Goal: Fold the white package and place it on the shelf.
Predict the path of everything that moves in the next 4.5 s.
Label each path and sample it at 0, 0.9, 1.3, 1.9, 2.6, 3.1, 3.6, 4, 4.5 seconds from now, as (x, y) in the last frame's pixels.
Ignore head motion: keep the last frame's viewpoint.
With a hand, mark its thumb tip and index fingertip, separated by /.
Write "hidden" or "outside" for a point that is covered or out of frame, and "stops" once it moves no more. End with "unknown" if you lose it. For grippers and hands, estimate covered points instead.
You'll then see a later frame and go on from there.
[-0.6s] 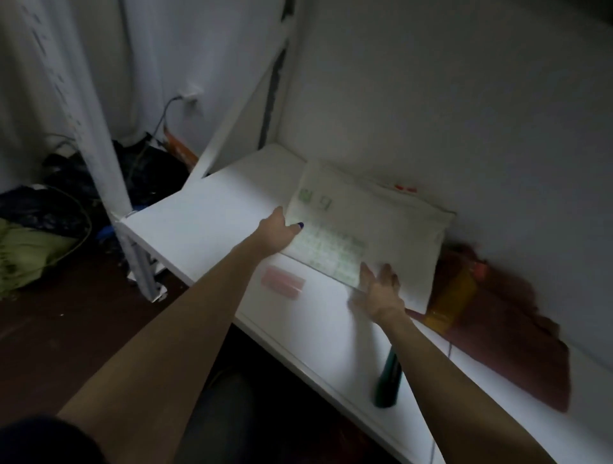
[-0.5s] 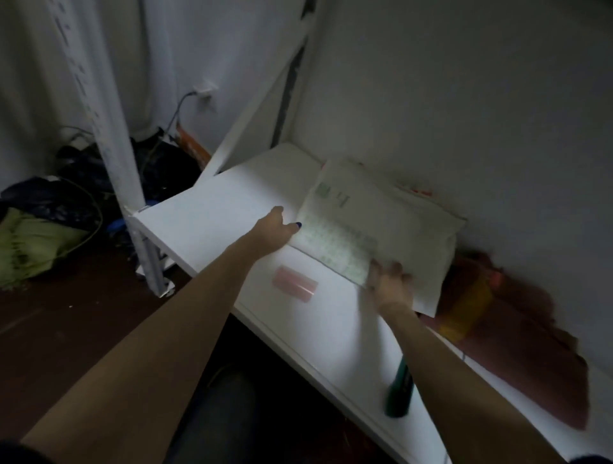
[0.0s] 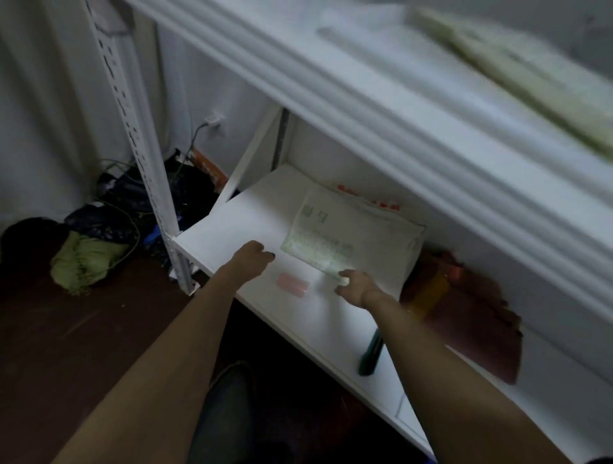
left hand: (274, 254)/(261, 247) (430, 452)/(426, 455) outside outside outside outside outside outside outside
right hand: (336, 286)/(340, 268) outside outside outside outside outside outside outside outside

